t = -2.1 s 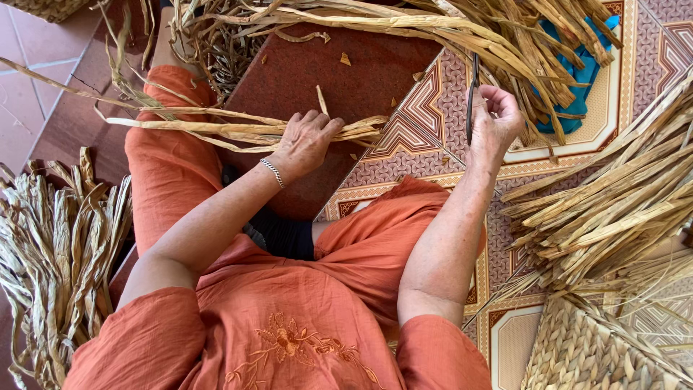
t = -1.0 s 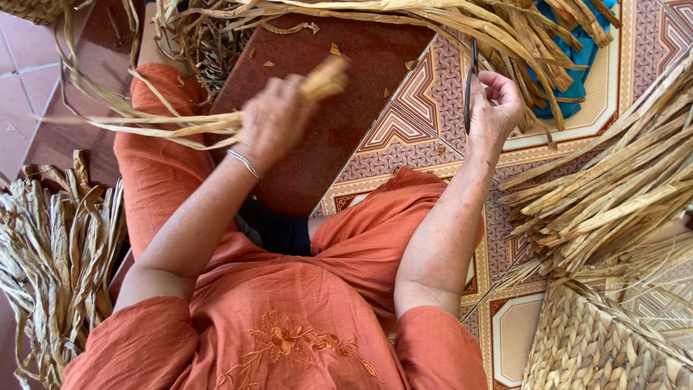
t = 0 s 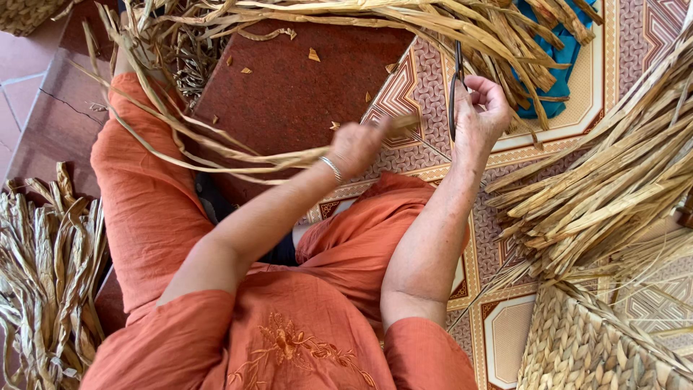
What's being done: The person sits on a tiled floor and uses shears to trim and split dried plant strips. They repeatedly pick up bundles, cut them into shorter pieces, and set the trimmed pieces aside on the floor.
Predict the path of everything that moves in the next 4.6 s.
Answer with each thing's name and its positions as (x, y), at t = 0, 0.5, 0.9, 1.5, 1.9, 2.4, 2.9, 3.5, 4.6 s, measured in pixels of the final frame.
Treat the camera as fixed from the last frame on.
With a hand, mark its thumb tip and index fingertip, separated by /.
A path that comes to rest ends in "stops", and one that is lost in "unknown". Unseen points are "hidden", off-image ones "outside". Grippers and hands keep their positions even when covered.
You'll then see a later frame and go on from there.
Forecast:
black metal shears: (455, 87) (458, 87) (455, 84) (459, 85) (458, 85) (459, 86) (451, 88) (402, 102) (386, 110)
small bunch of dried plant strips: (276, 161) (298, 126) (198, 126) (203, 171) (170, 167) (122, 197) (251, 157) (143, 179) (212, 191)
left hand: (367, 139)/(377, 123) (402, 98)/(419, 77) (287, 73)/(292, 53) (303, 128)/(307, 107) (255, 107)/(258, 77) (201, 122)/(198, 105) (351, 136)/(370, 113) (219, 92)/(210, 77) (331, 140)/(336, 117)
right hand: (453, 83)/(469, 80) (457, 83)/(469, 80) (453, 80)/(467, 78) (455, 81)/(466, 80) (454, 81)/(467, 79) (453, 83)/(466, 81) (446, 90)/(459, 83) (399, 121)/(410, 99) (401, 108)/(383, 76)

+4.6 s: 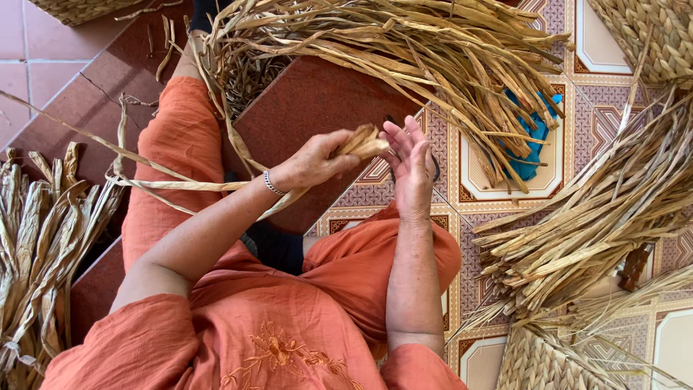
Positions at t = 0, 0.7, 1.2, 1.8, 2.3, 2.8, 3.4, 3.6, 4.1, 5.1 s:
small bunch of dried plant strips: (244, 187) (292, 194) (332, 204) (333, 178) (318, 179) (319, 179) (306, 174) (292, 164) (296, 150) (288, 131)
left hand: (359, 163)/(364, 145) (373, 197)/(358, 190) (295, 222)/(273, 211) (247, 172)/(238, 170) (385, 194)/(382, 173) (391, 218)/(402, 153) (340, 177)/(332, 174) (326, 164)/(320, 164) (336, 159)/(330, 155) (231, 117)/(225, 111)
right hand: (426, 144)/(409, 121) (470, 149)/(457, 150) (530, 178)/(521, 180) (531, 183)/(517, 176) (522, 168)/(506, 166) (526, 171)/(512, 172) (500, 165)/(490, 160) (493, 149)/(528, 151) (377, 168)/(382, 162) (389, 177)/(396, 169)

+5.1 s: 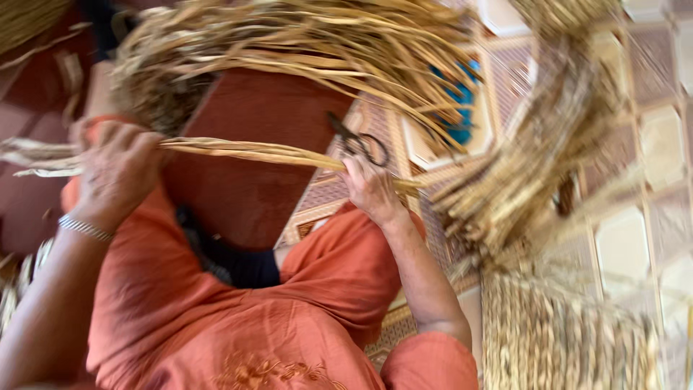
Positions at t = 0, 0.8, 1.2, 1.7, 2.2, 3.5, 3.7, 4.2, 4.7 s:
small bunch of dried plant strips: (233, 149) (538, 169) hidden hidden hidden hidden hidden hidden hidden
few long dried plant strips: hidden hidden hidden hidden hidden (315, 122) (303, 146) (325, 166) (188, 168)
left hand: (168, 148)/(161, 145) (303, 184)/(314, 163) (309, 185)/(315, 171) (317, 197)/(325, 184) (262, 181)/(265, 166) (287, 146)/(287, 132) (278, 118)/(282, 120) (311, 168)/(315, 163) (92, 166)/(100, 162)
right hand: (343, 171)/(347, 162) (525, 188)/(531, 198) (508, 176)/(545, 186) (456, 163)/(511, 157) (475, 171)/(534, 173) (364, 134)/(363, 126) (369, 157)/(368, 156) (430, 153)/(428, 151) (349, 136)/(343, 132)

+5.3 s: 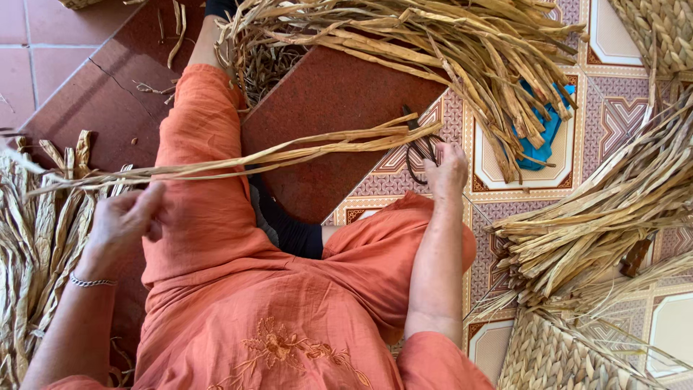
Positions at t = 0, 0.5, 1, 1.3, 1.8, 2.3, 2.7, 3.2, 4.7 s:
black metal shears: (418, 145) (415, 143) (451, 147) (443, 146) (418, 151) (394, 157) (378, 164) (376, 165) (433, 153)
few long dried plant strips: (249, 161) (256, 158) (260, 158) (266, 158) (252, 163) (231, 167) (225, 168) (226, 169) (245, 170)
left hand: (162, 186)/(171, 207) (367, 161)/(368, 147) (362, 133)/(364, 130) (352, 144)/(356, 144) (391, 159)/(389, 138) (370, 123)/(377, 119) (369, 128)/(370, 132) (371, 126)/(373, 134) (381, 150)/(376, 139)
right hand: (422, 161)/(435, 144) (423, 162)/(428, 149) (434, 148)/(459, 146) (452, 147)/(432, 132) (398, 149)/(407, 136) (391, 151)/(386, 138) (373, 158)/(370, 145) (374, 156)/(365, 158) (405, 146)/(418, 134)

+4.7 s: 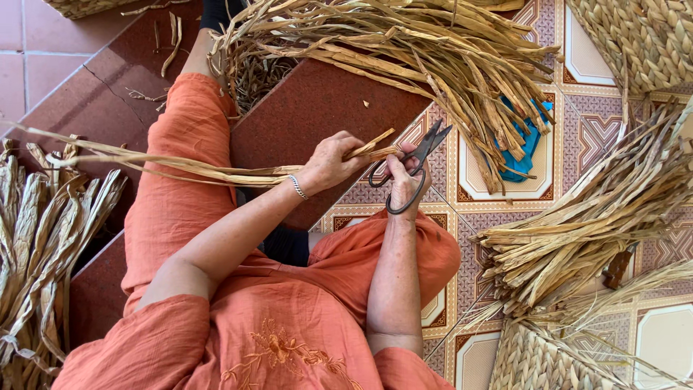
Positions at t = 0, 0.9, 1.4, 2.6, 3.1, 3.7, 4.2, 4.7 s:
black metal shears: (417, 161) (371, 170) (369, 172) (425, 164) (421, 160) (375, 166) (374, 169) (388, 163)
few long dried plant strips: (233, 175) (218, 177) (219, 177) (223, 174) (223, 172) (220, 167) (221, 167) (229, 169)
left hand: (367, 159)/(363, 148) (364, 131)/(363, 136) (364, 134)/(358, 143) (359, 172)/(360, 171) (360, 172)/(360, 164) (367, 135)/(368, 136) (368, 135)/(365, 141) (381, 145)/(378, 142)
right hand: (391, 156)/(404, 145) (366, 159)/(362, 151) (364, 164)/(362, 166) (405, 154)/(415, 146) (403, 154)/(413, 144) (372, 153)/(365, 148) (369, 158)/(361, 161) (395, 153)/(374, 159)

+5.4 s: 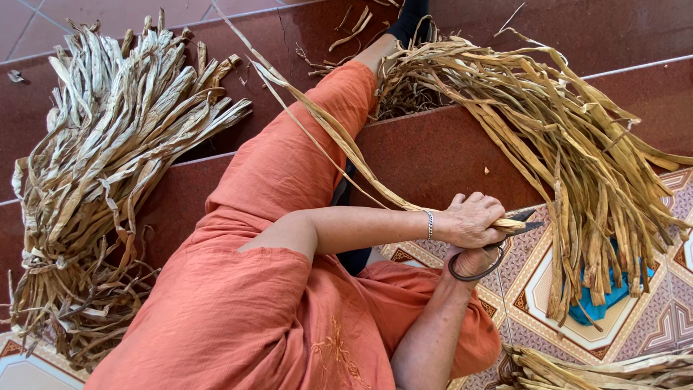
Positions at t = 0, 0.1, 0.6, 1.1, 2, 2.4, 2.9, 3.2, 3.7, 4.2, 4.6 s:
black metal shears: (496, 238) (497, 239) (500, 260) (500, 267) (461, 203) (458, 202) (452, 213) (477, 209) (490, 209) (559, 193) (575, 186)
few long dried plant strips: (363, 168) (364, 171) (404, 177) (410, 164) (366, 183) (365, 194) (363, 199) (360, 200) (356, 200) stops
left hand: (501, 239)/(502, 222) (500, 239)/(510, 216) (406, 161)/(411, 166) (338, 59)/(351, 61) (421, 138)/(425, 132) (424, 154)/(424, 151) (421, 155)/(423, 164) (418, 158)/(422, 170) (416, 163)/(417, 175) (413, 170)/(416, 172) (409, 156)/(412, 166)
right hand: (474, 223)/(486, 216) (482, 224)/(491, 217) (504, 238)/(504, 234) (504, 242)/(504, 243) (446, 198)/(471, 179) (435, 193)/(471, 178) (445, 207)/(449, 192) (484, 204)/(475, 181) (495, 200)/(475, 191) (549, 176)/(567, 165) (573, 173)/(554, 178)

